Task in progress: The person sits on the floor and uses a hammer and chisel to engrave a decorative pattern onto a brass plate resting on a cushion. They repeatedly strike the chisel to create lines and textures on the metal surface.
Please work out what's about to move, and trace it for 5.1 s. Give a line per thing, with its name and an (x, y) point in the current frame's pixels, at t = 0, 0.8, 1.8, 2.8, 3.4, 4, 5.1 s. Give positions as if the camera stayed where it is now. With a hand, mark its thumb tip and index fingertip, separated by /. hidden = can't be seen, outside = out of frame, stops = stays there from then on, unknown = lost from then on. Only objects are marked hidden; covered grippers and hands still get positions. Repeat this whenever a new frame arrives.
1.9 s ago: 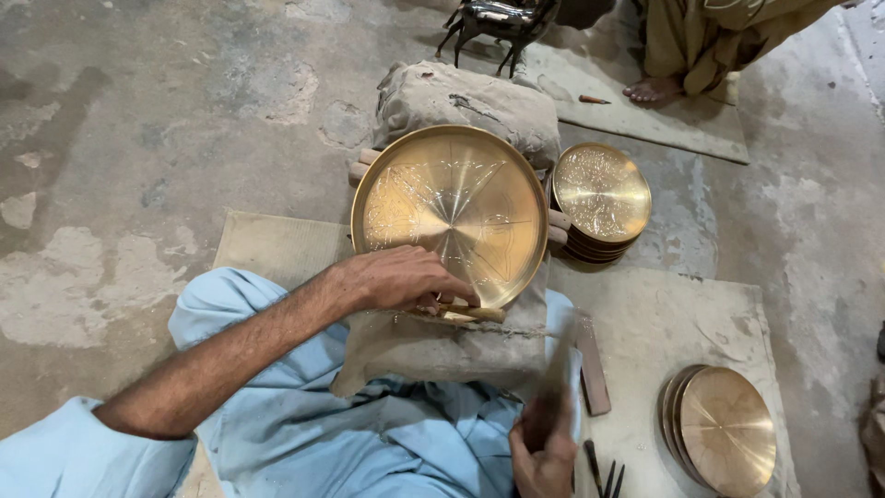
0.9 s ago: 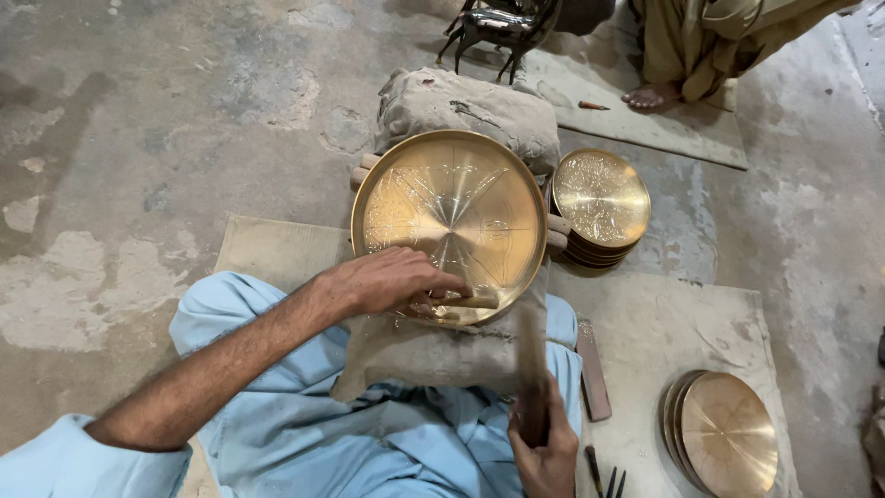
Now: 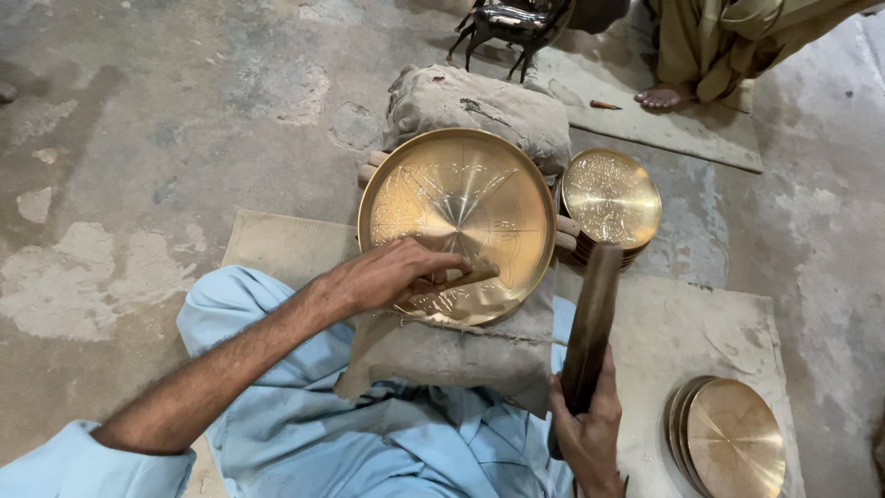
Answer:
small engraving chisel: (463, 279) (457, 256) (465, 295) (464, 295) (356, 236) (362, 264) (381, 222)
long wooden striking stick: (585, 349) (546, 305) (524, 366) (531, 374) (590, 351) (577, 217) (630, 250)
left hand: (436, 288)/(468, 267) (429, 284)/(455, 250) (437, 286)/(472, 281) (436, 285)/(471, 278) (367, 274)/(353, 226) (372, 300)/(358, 254) (400, 254)/(378, 209)
right hand: (555, 378)/(595, 329) (566, 360)/(576, 290) (502, 425)/(536, 382) (496, 427)/(528, 389) (552, 383)/(577, 358) (546, 243)/(570, 216) (570, 299)/(596, 254)

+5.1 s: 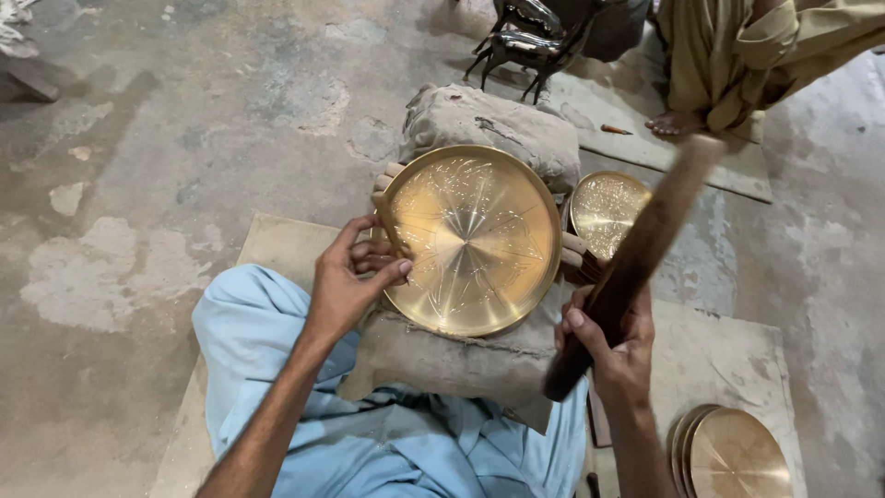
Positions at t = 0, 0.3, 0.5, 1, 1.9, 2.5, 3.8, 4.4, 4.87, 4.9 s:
small engraving chisel: (390, 232) (411, 239) (420, 241) (423, 242) (405, 243) (402, 246) (400, 255) stops
long wooden striking stick: (629, 270) (579, 269) (562, 248) (540, 225) (536, 207) (533, 222) (529, 211) (508, 199) (512, 203) (499, 196)
left hand: (406, 263)/(388, 219) (420, 270)/(404, 218) (424, 270)/(422, 227) (420, 267)/(425, 224) (412, 269)/(399, 230) (409, 272)/(394, 234) (414, 277)/(392, 243) (419, 279)/(396, 249) stops
right hand: (569, 315)/(597, 273) (517, 329)/(532, 283) (548, 304)/(568, 248) (561, 279)/(552, 216) (559, 244)/(535, 179) (540, 241)/(507, 183) (536, 220)/(488, 183) (534, 223)/(491, 169) (525, 218)/(485, 174) (525, 219)/(485, 167)

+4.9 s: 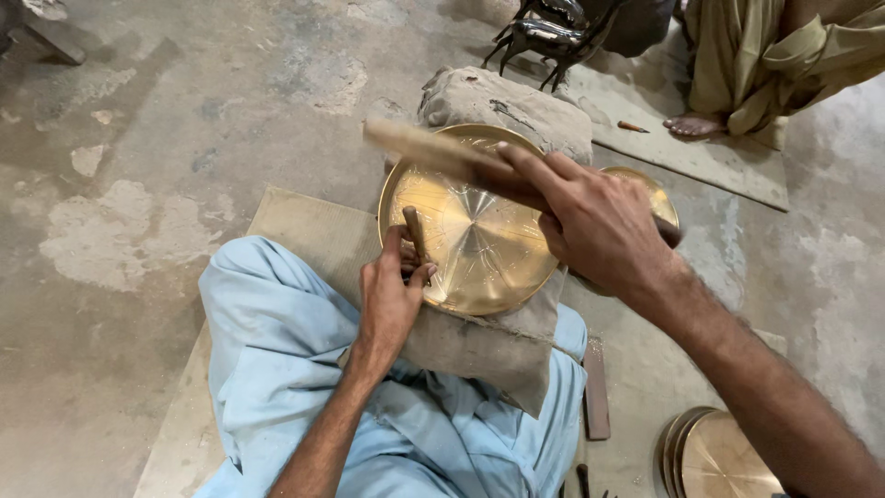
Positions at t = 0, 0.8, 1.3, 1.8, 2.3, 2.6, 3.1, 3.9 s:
small engraving chisel: (418, 241) (419, 221) (432, 222) (429, 225) (421, 226) (416, 229) (412, 232) (475, 249)
long wooden striking stick: (523, 183) (571, 205) (577, 228) (569, 209) (564, 206) (560, 205) (529, 183) (576, 286)
left hand: (434, 264)/(417, 232) (430, 246)/(416, 205) (434, 251)/(431, 205) (431, 248)/(425, 207) (428, 249)/(414, 210) (426, 251)/(408, 212) (429, 253)/(404, 217) (446, 274)/(479, 237)
right hand: (546, 209)/(511, 153) (593, 232)/(557, 169) (594, 248)/(555, 192) (567, 224)/(544, 168) (568, 228)/(533, 165) (569, 220)/(527, 174) (555, 219)/(520, 161) (587, 314)/(580, 253)

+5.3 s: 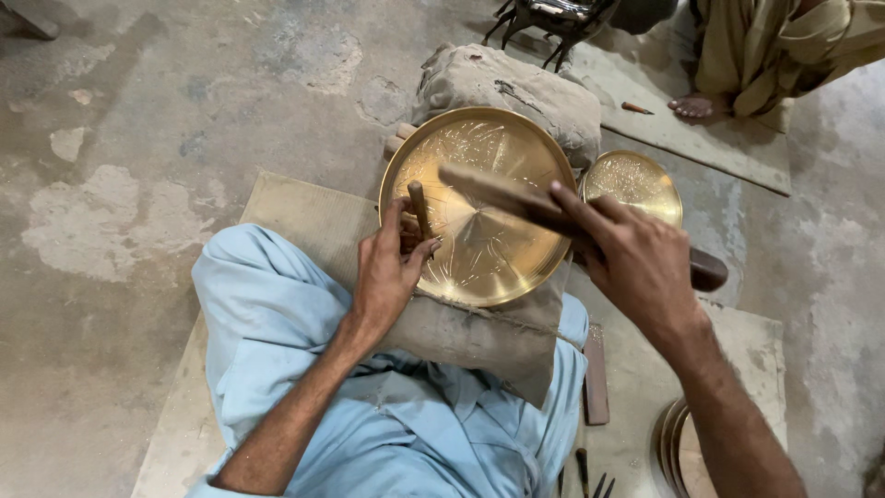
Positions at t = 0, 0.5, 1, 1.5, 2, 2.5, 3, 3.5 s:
small engraving chisel: (422, 216) (430, 219) (464, 228) (486, 251) (397, 231) (399, 241) (397, 240) (406, 234)
long wooden striking stick: (578, 223) (576, 203) (587, 254) (573, 301) (578, 286) (567, 233) (507, 182) (498, 172)
left hand: (437, 243)/(412, 200) (440, 244)/(430, 207) (453, 254)/(467, 212) (455, 258)/(484, 241) (419, 246)/(389, 212) (425, 248)/(396, 234) (424, 251)/(394, 236) (429, 251)/(399, 227)
right hand: (580, 243)/(563, 185) (581, 217)/(551, 157) (594, 273)/(590, 216) (579, 334)/(603, 281) (584, 327)/(591, 263) (567, 257)/(549, 200) (527, 199)/(486, 158) (518, 184)/(475, 145)

